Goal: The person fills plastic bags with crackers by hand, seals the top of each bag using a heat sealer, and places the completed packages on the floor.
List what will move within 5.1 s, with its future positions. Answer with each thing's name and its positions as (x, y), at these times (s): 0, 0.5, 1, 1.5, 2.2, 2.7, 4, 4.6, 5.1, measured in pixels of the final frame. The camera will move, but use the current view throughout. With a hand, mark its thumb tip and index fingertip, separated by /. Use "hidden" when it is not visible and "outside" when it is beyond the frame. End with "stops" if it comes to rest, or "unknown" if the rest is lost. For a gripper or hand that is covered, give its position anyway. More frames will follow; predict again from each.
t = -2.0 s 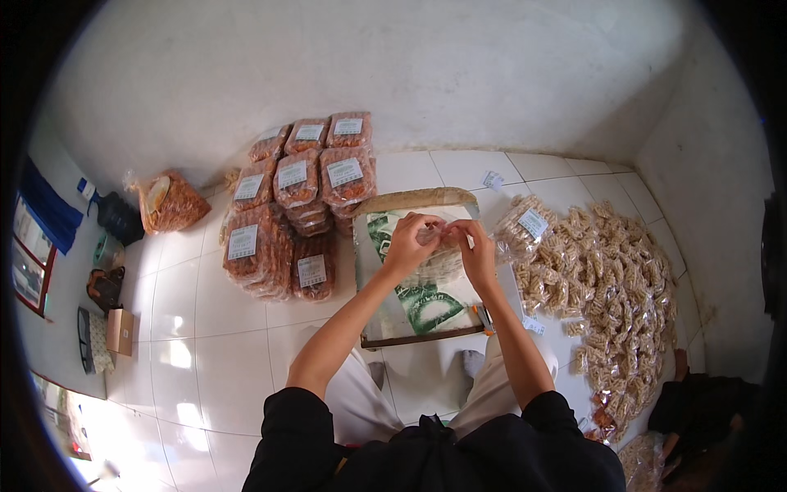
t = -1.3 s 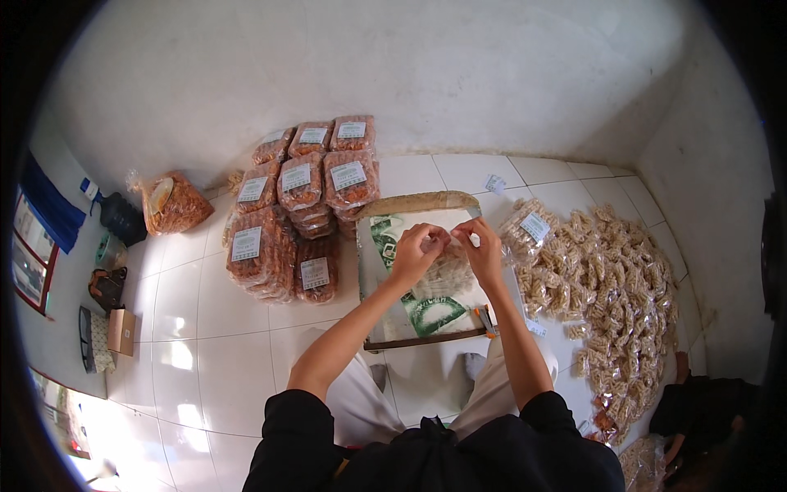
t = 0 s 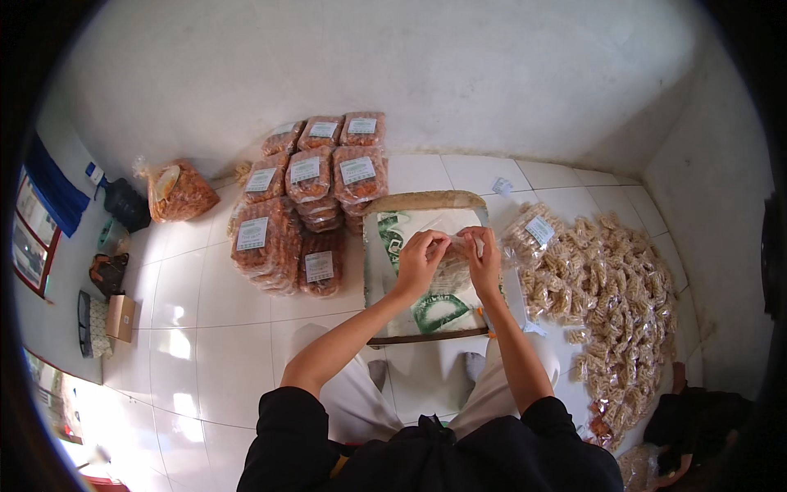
left hand: (448, 242)/(443, 241) (446, 244)/(432, 238) (432, 251)/(428, 235) (429, 237)/(415, 211) (433, 227)/(432, 226) (433, 230)/(433, 223) (447, 234)/(443, 229) (446, 230)/(442, 226) (453, 240)/(450, 237)
right hand: (466, 236)/(467, 233) (453, 244)/(455, 233) (451, 245)/(452, 230) (448, 243)/(450, 238) (445, 231)/(448, 226) (458, 239)/(486, 207) (460, 228)/(466, 228) (464, 223)/(470, 217) (475, 225)/(473, 224)

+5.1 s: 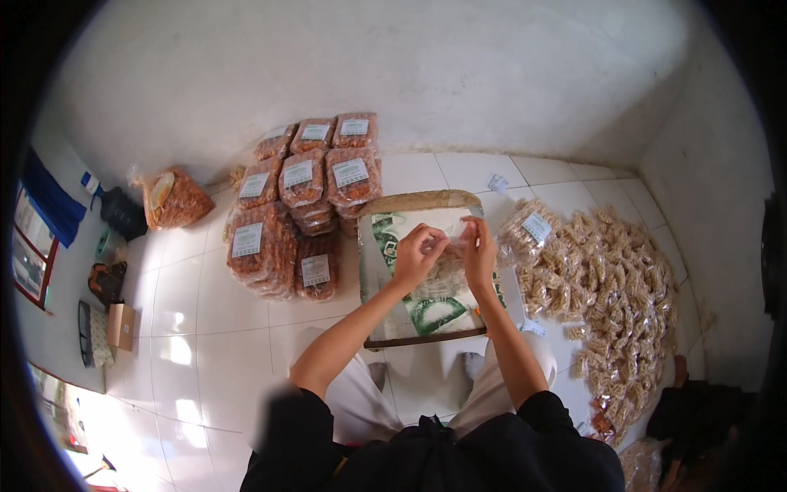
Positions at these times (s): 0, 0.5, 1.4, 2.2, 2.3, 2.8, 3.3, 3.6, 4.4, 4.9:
clear plastic bag of pale crackers: (446, 263) (428, 262) (436, 253) (436, 263) (435, 265) (431, 265) (434, 260) (434, 260) (433, 263) (435, 256)
left hand: (446, 241)/(442, 239) (435, 225)/(430, 223) (434, 237)/(430, 232) (442, 234)/(439, 230) (439, 232)/(436, 228) (440, 227)/(435, 225) (440, 235)/(437, 231) (443, 238)/(440, 230) (441, 229)/(439, 229) (432, 234)/(419, 219)
right hand: (468, 226)/(466, 224) (445, 239)/(449, 218) (445, 232)/(450, 225) (461, 222)/(468, 218) (463, 226)/(468, 216) (447, 241)/(451, 217) (443, 240)/(438, 227) (448, 243)/(444, 232) (445, 242)/(444, 236) (449, 230)/(450, 226)

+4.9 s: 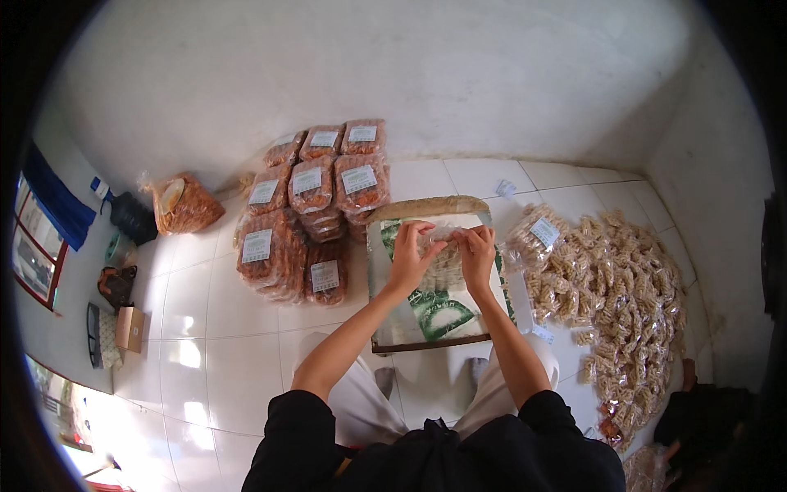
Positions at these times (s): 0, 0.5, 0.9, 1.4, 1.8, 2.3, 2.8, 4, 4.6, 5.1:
left hand: (440, 239)/(428, 226) (452, 265)/(447, 239) (445, 245)/(429, 223) (447, 242)/(443, 239) (442, 235)/(426, 215) (442, 235)/(435, 217) (453, 265)/(441, 230) (448, 265)/(437, 232) (442, 250)/(445, 227) (437, 246)/(439, 226)

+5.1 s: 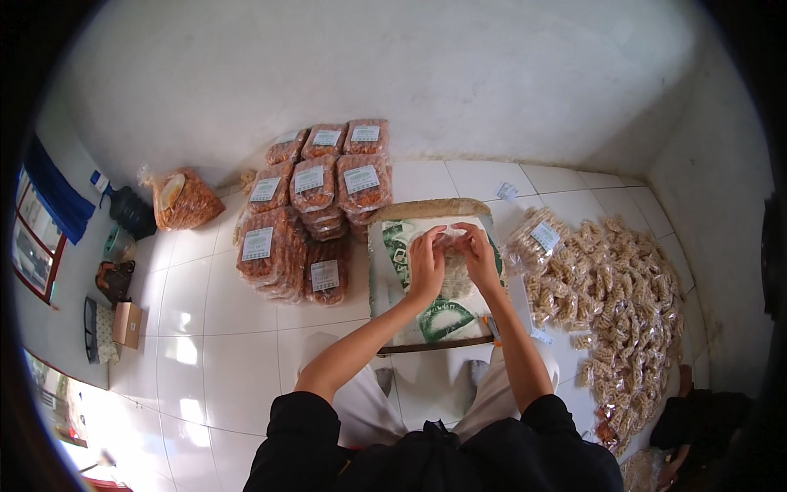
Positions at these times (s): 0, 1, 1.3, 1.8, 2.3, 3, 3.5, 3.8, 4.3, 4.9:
left hand: (440, 248)/(443, 228) (441, 241)/(436, 228) (440, 239)/(435, 222) (435, 235)/(440, 232) (431, 230)/(436, 231) (441, 246)/(439, 239) (451, 250)/(445, 242) (450, 247)/(442, 252) (445, 242)/(436, 250) (451, 266)/(420, 219)
right hand: (458, 240)/(457, 233) (458, 236)/(456, 236) (459, 237)/(458, 237) (458, 237)/(458, 234) (455, 235)/(454, 236) (456, 236)/(454, 236) (457, 241)/(458, 240) (457, 244)/(460, 239) (460, 262)/(459, 252) (465, 261)/(472, 240)

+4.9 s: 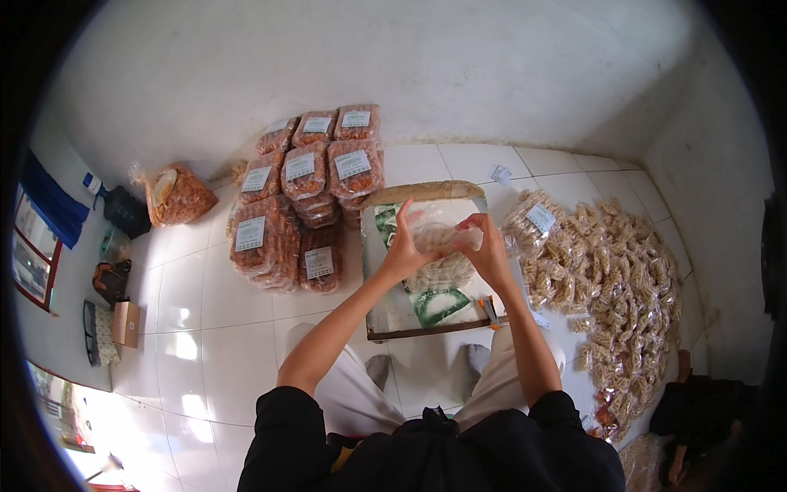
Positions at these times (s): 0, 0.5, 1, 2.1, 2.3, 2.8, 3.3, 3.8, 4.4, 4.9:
clear plastic bag of pale crackers: (439, 255) (448, 256) (451, 257) (453, 260) (449, 256) (453, 260) (452, 265) (457, 263) (451, 262) (452, 257)
left hand: (446, 249)/(414, 202) (444, 255)/(420, 225) (443, 249)/(440, 233) (459, 237)/(455, 232) (454, 224)/(450, 219) (461, 235)/(455, 229) (456, 234)/(452, 231) (464, 236)/(461, 233) (457, 229)/(455, 226) (461, 237)/(458, 232)
right hand: (461, 244)/(467, 223) (465, 255)/(475, 231) (461, 249)/(461, 238) (474, 237)/(485, 213) (473, 224)/(479, 211) (480, 225)/(475, 229) (479, 229)/(481, 224) (487, 228)/(494, 224) (471, 241)/(473, 218) (468, 243)/(465, 232)

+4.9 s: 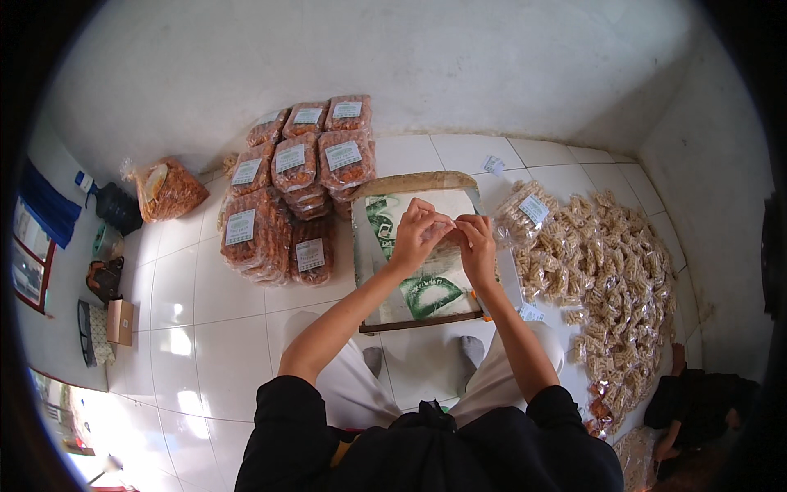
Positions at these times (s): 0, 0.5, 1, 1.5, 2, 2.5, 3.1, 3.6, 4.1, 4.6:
left hand: (450, 228)/(447, 223) (451, 226)/(445, 225) (435, 226)/(418, 208) (433, 232)/(428, 228) (422, 218)/(422, 207) (419, 227)/(408, 210) (421, 229)/(424, 227) (423, 223)/(421, 214) (421, 216)/(418, 207) (436, 256)/(416, 219)
right hand: (457, 234)/(454, 223) (456, 235)/(453, 227) (451, 234)/(453, 230) (452, 230)/(450, 225) (454, 231)/(451, 227) (451, 226)/(445, 225) (450, 229)/(441, 225) (447, 232)/(440, 227) (448, 227)/(438, 223) (445, 227)/(436, 223)

